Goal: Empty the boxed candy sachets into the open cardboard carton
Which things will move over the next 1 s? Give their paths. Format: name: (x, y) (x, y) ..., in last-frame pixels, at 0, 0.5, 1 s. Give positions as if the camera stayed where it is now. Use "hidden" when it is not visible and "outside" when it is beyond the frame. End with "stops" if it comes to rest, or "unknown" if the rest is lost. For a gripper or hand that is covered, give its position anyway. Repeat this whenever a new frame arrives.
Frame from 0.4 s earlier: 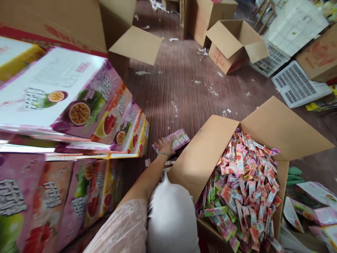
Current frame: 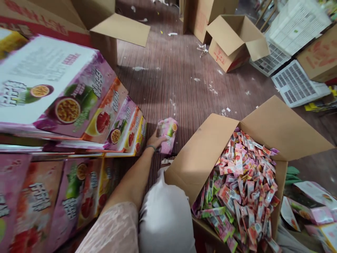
pink passion fruit candy box: (167, 136) (197, 161) (284, 231)

